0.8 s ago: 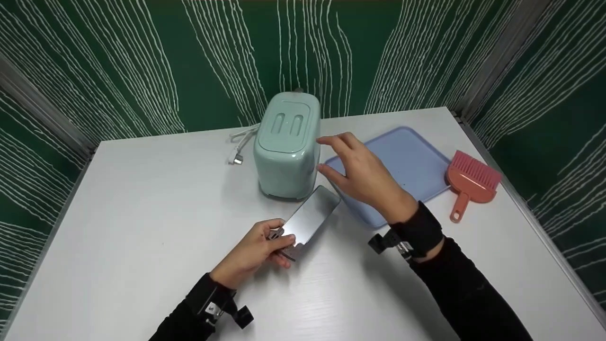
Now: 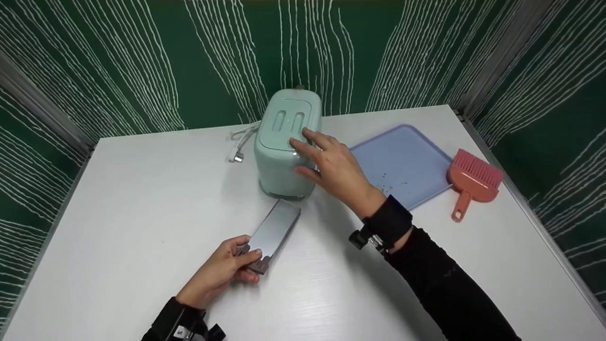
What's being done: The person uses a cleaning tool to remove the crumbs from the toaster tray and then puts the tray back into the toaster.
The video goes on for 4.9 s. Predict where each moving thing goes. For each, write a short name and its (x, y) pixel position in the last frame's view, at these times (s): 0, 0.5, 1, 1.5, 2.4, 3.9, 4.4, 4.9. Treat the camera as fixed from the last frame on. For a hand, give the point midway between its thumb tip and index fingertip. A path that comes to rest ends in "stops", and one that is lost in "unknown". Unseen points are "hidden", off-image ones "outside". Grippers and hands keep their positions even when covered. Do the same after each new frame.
metal crumb tray with gray handle: (273, 234) (269, 230) (271, 225) (275, 217) (279, 209) stops
left hand: (274, 247) (273, 244) (275, 241) (279, 233) (289, 216) (285, 217) (286, 213) (288, 208)

